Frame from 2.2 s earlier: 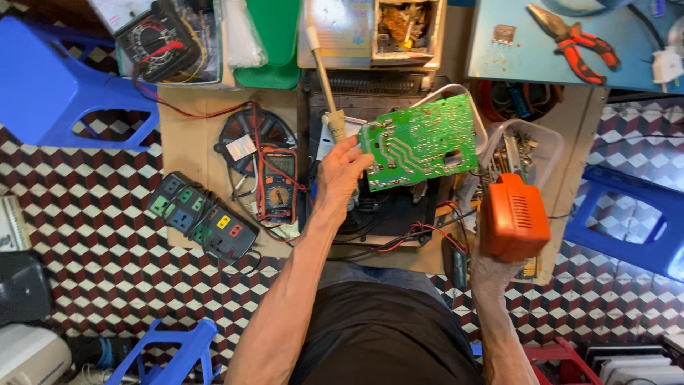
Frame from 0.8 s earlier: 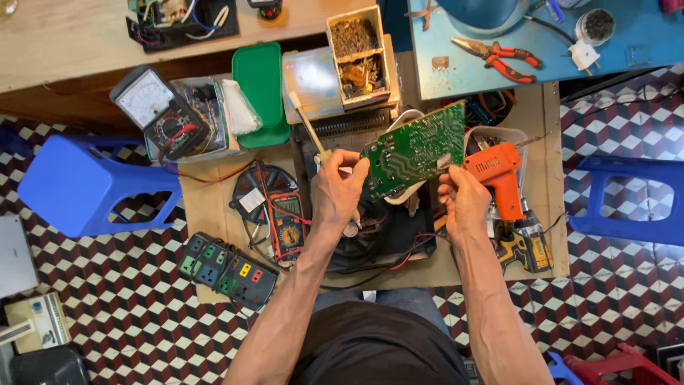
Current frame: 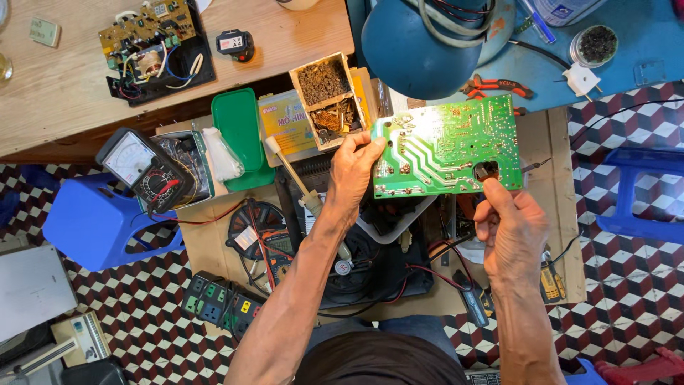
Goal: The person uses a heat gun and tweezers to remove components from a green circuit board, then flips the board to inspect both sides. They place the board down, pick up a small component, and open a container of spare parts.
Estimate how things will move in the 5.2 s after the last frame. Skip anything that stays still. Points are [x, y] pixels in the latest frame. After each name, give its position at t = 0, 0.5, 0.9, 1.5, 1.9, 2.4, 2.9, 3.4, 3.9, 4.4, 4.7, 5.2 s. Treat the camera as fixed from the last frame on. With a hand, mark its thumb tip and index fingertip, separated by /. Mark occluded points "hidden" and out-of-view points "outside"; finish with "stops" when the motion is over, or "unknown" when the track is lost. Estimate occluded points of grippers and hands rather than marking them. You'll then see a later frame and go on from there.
green circuit board: [447, 148] [440, 142] [438, 147] [435, 149] [423, 152] [408, 164] [406, 166] [403, 169] [402, 174] [404, 175] [405, 177] [392, 191]
left hand: [380, 142]/[378, 137] [379, 136]/[372, 125] [380, 143]/[365, 127] [385, 144]/[371, 129] [368, 140]/[356, 132] [362, 154]/[353, 144] [364, 179]/[350, 154] [359, 183]/[346, 160] [356, 178]/[349, 164] [354, 177]/[353, 167] [353, 177]/[354, 170] [349, 198]/[350, 189]
right hand: [491, 184]/[493, 191] [471, 193]/[470, 195] [466, 188]/[462, 197] [464, 189]/[459, 194] [463, 191]/[462, 193] [450, 195]/[451, 197] [448, 199]/[449, 199] [446, 202]/[447, 201] [443, 203]/[444, 209] [448, 206]/[449, 205] [450, 206]/[451, 205] [429, 210]/[432, 216]

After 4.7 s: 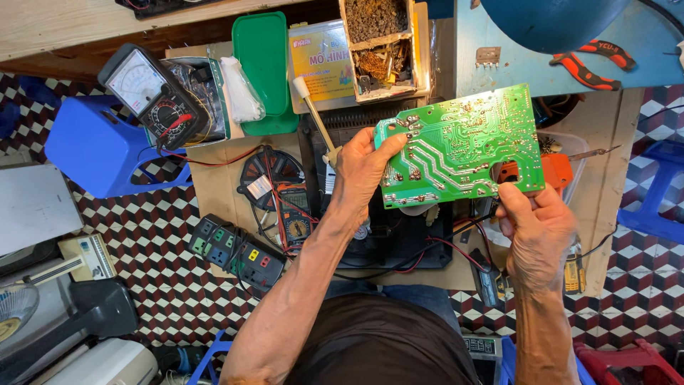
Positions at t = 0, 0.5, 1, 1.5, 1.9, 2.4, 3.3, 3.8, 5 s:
green circuit board: [460, 147] [429, 164] [412, 174] [412, 178] [407, 178] [408, 175] [416, 183] stops
orange soldering gun: [554, 173] [554, 173] [554, 173] [554, 173] [554, 173] [554, 173] [554, 172] [595, 195] [622, 155]
thin solder wire: hidden hidden hidden hidden hidden hidden [357, 207] [364, 204] [363, 223]
left hand: [400, 138]/[399, 130] [385, 161]/[386, 150] [372, 165]/[381, 156] [374, 170]/[390, 167] [376, 164]/[389, 161] [383, 159]/[393, 157] [337, 218]/[344, 209] [360, 211]/[356, 199] [355, 216]/[359, 213]
right hand: [508, 187]/[508, 186] [472, 186]/[472, 192] [472, 183]/[473, 192] [472, 178]/[473, 181] [500, 237]/[500, 228] [494, 280]/[494, 273] [537, 208]/[585, 176] [579, 240]/[643, 213] [553, 164]/[553, 159]

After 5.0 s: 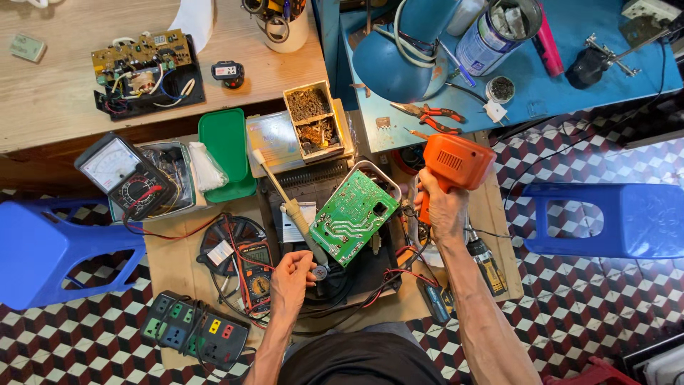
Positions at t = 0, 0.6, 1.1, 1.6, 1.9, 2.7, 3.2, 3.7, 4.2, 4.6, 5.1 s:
orange soldering gun: [455, 164] [445, 157] [443, 155] [444, 154] [443, 154] [443, 153] [443, 153] [444, 153] [445, 154] [458, 203] [381, 235]
thin solder wire: [316, 263] [318, 265] [318, 263] [317, 263] [319, 263] [320, 263] [320, 264] [320, 263] [320, 264] [317, 245] [312, 223]
left hand: [308, 256]/[311, 256] [310, 258]/[313, 259] [310, 258]/[313, 258] [308, 257]/[312, 257] [309, 257]/[312, 258] [311, 258]/[314, 257] [310, 258]/[314, 258] [311, 258]/[314, 257] [310, 259]/[314, 258] [309, 247]/[313, 248] [306, 230]/[310, 232]
right hand: [422, 172]/[423, 173] [414, 168]/[414, 171] [412, 166]/[413, 169] [415, 165]/[415, 169] [414, 165]/[413, 170] [414, 165]/[414, 168] [414, 165]/[415, 167] [414, 166]/[416, 167] [416, 165]/[415, 170] [419, 210]/[424, 202] [362, 256]/[374, 239]

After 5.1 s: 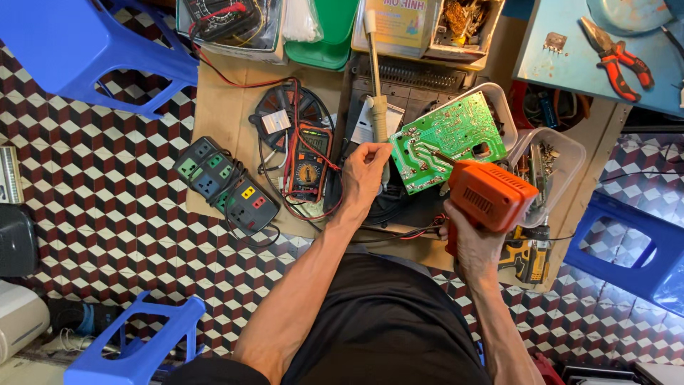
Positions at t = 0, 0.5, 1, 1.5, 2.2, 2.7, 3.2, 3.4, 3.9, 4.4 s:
orange soldering gun: [489, 197] [482, 190] [475, 188] stops
thin solder wire: [397, 142] [406, 148] stops
left hand: [389, 148]/[388, 151] [398, 151]/[396, 153] stops
right hand: [450, 207]/[467, 194] [443, 201]/[462, 188] [438, 198]/[447, 192] [438, 198]/[445, 193] [437, 200]/[444, 195] stops

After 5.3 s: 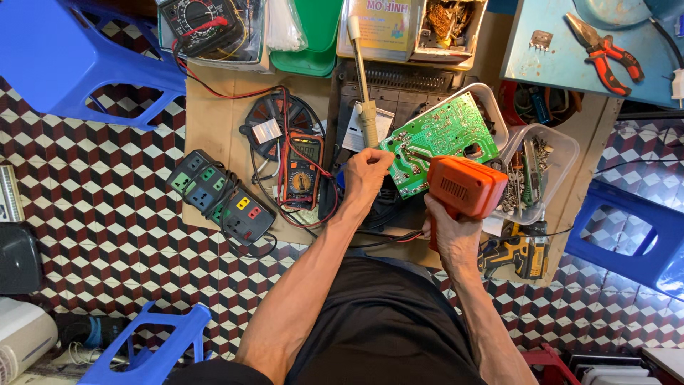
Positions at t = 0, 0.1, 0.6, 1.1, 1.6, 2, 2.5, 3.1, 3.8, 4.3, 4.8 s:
orange soldering gun: [465, 188] [465, 188] [465, 188] [465, 189] [467, 192] [495, 217] [478, 213] [472, 207] stops
thin solder wire: [399, 152] [399, 152] [400, 153] [400, 152] [399, 152] [398, 162] [403, 166] stops
right hand: [428, 198]/[432, 201] [429, 197]/[431, 203] [429, 198]/[431, 202] [428, 198]/[432, 201] [429, 200]/[430, 205] [452, 217]/[457, 214] [438, 217]/[446, 213] [433, 212]/[436, 212] stops

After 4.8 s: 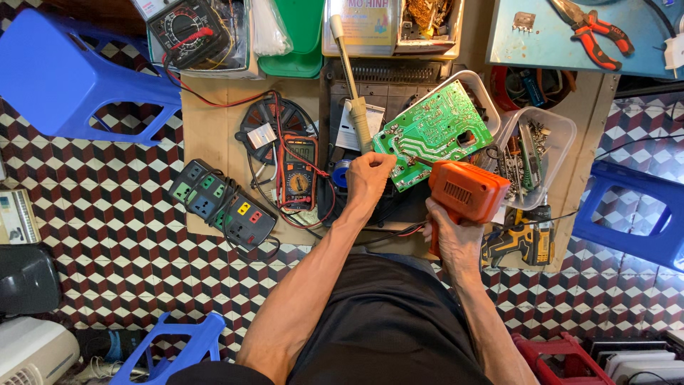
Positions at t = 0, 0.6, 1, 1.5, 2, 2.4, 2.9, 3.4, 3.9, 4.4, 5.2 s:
orange soldering gun: [467, 192] [467, 192] [467, 193] [465, 193] [463, 192] [462, 193] [552, 251] [544, 171] stops
thin solder wire: [402, 157] [402, 157] [403, 157] [402, 156] [401, 156] [401, 155] [370, 169] [355, 172] [368, 170] [390, 184] [385, 186]
small round tin of metal wool: hidden hidden hidden hidden hidden hidden outside outside outside [666, 49] [650, 36]
left hand: [394, 158]/[389, 161] [394, 157]/[390, 162] [395, 158]/[389, 162] [395, 158]/[391, 162] [395, 156]/[389, 159] [394, 154]/[388, 158] [357, 153]/[359, 155] [346, 171]/[346, 173] [362, 171]/[361, 173] [386, 187]/[382, 187] [377, 193]/[374, 189]
right hand: [429, 203]/[435, 202] [429, 203]/[435, 201] [430, 203]/[435, 202] [428, 204]/[434, 203] [427, 203]/[432, 202] [425, 204]/[433, 201] [522, 250]/[572, 241] [558, 202]/[599, 189] outside [670, 63]/outside [623, 48]/outside

